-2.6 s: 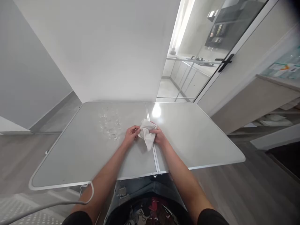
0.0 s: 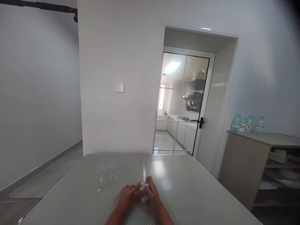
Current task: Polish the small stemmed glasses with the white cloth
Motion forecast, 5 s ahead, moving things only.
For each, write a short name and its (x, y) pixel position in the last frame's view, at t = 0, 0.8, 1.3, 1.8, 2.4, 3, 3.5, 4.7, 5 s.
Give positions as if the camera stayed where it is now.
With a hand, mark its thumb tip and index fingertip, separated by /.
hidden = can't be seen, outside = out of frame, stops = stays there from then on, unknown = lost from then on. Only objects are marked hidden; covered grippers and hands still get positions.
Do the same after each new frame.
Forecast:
white cloth: (148, 184) (146, 188) (146, 190) (146, 188) (147, 184) (157, 174) (143, 175) (147, 175) (145, 178)
small clear stemmed glass: (142, 188) (143, 187) (142, 192) (144, 187) (144, 186) (140, 179) stops
left hand: (137, 190)/(140, 182) (141, 191)/(142, 182) (142, 187)/(144, 195) (141, 192)/(142, 183) (144, 193)/(143, 186) (142, 183)/(140, 177) (141, 183)/(141, 191) (142, 183)/(143, 187) (142, 184)/(143, 186)

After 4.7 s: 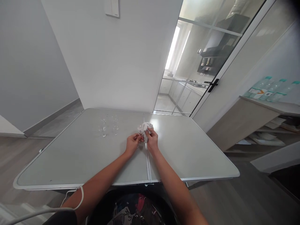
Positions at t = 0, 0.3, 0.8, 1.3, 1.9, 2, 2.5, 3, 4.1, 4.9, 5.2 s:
white cloth: (147, 129) (145, 131) (143, 136) (143, 140) (141, 136) (141, 134) (142, 136) (140, 138) (141, 137) (145, 128) (143, 132)
small clear stemmed glass: (142, 131) (142, 132) (138, 131) (136, 132) (135, 131) (134, 130) (133, 134) (132, 134) (131, 134) (142, 133) (142, 134)
left hand: (142, 135)/(143, 137) (142, 136)/(143, 137) (139, 135)/(137, 139) (138, 133)/(138, 127) (137, 131)/(134, 127) (137, 132)/(133, 127) (142, 135)/(136, 129) (140, 134)/(138, 134) (139, 133)/(136, 134) (143, 139)/(142, 141) (142, 141)/(144, 141)
right hand: (146, 131)/(147, 128) (145, 132)/(147, 131) (142, 133)/(142, 132) (141, 137)/(140, 134) (138, 137)/(140, 136) (139, 136)/(142, 137) (143, 131)/(144, 131) (142, 132)/(141, 130) (144, 130)/(139, 131) (141, 135)/(141, 124) (142, 137)/(137, 130)

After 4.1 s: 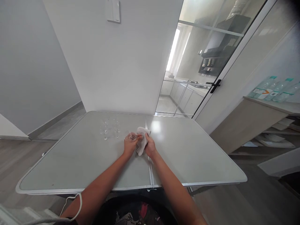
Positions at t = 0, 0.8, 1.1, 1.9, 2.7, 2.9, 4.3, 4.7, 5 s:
white cloth: (142, 140) (146, 131) (144, 135) hidden (145, 142) (148, 137) hidden (146, 143) (150, 137)
small clear stemmed glass: (133, 137) (144, 137) (143, 137) (140, 135) (141, 139) (148, 131) (158, 124) stops
small clear stemmed glass: (117, 131) (117, 131) (117, 131) (117, 131) (117, 131) (117, 131) (116, 131) (134, 134) (141, 136)
left hand: (141, 136)/(137, 137) (144, 142)/(144, 144) (143, 144)/(145, 144) (143, 137)/(142, 137) (143, 139)/(143, 138) (141, 137)/(139, 134) (124, 131)/(117, 127) (137, 136)/(133, 130) (141, 140)/(139, 133)
right hand: (146, 133)/(141, 134) (142, 138)/(142, 127) (143, 140)/(138, 133) unknown

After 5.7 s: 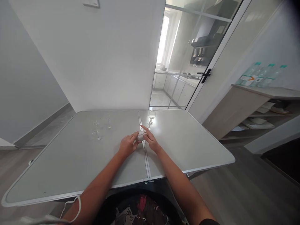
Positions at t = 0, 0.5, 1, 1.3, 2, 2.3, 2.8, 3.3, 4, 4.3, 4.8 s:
white cloth: (142, 136) (144, 138) (143, 136) (144, 138) (145, 136) (145, 140) (145, 137) (146, 134) (147, 133) (149, 129) (151, 131)
small clear stemmed glass: (139, 137) (139, 142) (140, 138) (140, 142) (143, 138) (141, 143) (143, 139) (144, 136) (142, 138) (143, 137) (141, 135)
left hand: (140, 141)/(140, 134) (140, 136)/(142, 144) (142, 140)/(141, 137) (141, 137)/(143, 143) (146, 141)/(145, 138) (142, 138)/(145, 145) (146, 141)/(145, 140) (147, 141)/(144, 138) (143, 137)/(146, 140) (144, 139)/(147, 138) (142, 138)/(140, 131)
right hand: (144, 135)/(141, 127) (150, 131)/(142, 129) (148, 130)/(141, 126) (151, 131)/(141, 128) (152, 129)/(142, 128) (152, 130)/(141, 129) (150, 128)/(143, 127) (152, 127)/(146, 124) (149, 131)/(148, 123) (152, 130)/(152, 122) (157, 128)/(156, 127)

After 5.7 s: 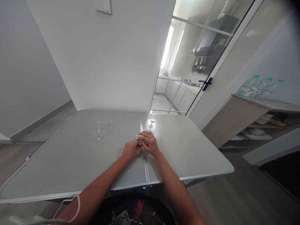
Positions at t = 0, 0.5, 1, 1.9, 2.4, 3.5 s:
white cloth: (140, 136) (151, 140) (146, 134) (142, 146) (140, 146) (141, 149)
small clear stemmed glass: (140, 141) (147, 142) (143, 136) (138, 136) stops
left hand: (140, 145)/(141, 145) (145, 146)/(145, 143) (142, 140)/(140, 144) (140, 137)/(139, 129) (137, 134)/(137, 131) (142, 140)/(135, 131)
right hand: (143, 140)/(140, 139) (152, 133)/(149, 134) (149, 131)/(145, 130) (141, 143)/(139, 143) (139, 140)/(138, 144) (140, 137)/(140, 139)

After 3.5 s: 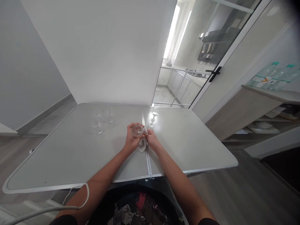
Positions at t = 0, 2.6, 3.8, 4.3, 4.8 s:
white cloth: (142, 143) hidden (140, 138) (143, 137) (143, 132)
small clear stemmed glass: (138, 131) (163, 117) stops
small clear stemmed glass: (99, 127) (98, 123) (134, 141) (140, 137) (140, 135)
left hand: (144, 135)/(136, 125) (106, 125)/(96, 124) (138, 133)/(140, 143) (143, 139)/(142, 138) (142, 137)/(141, 139)

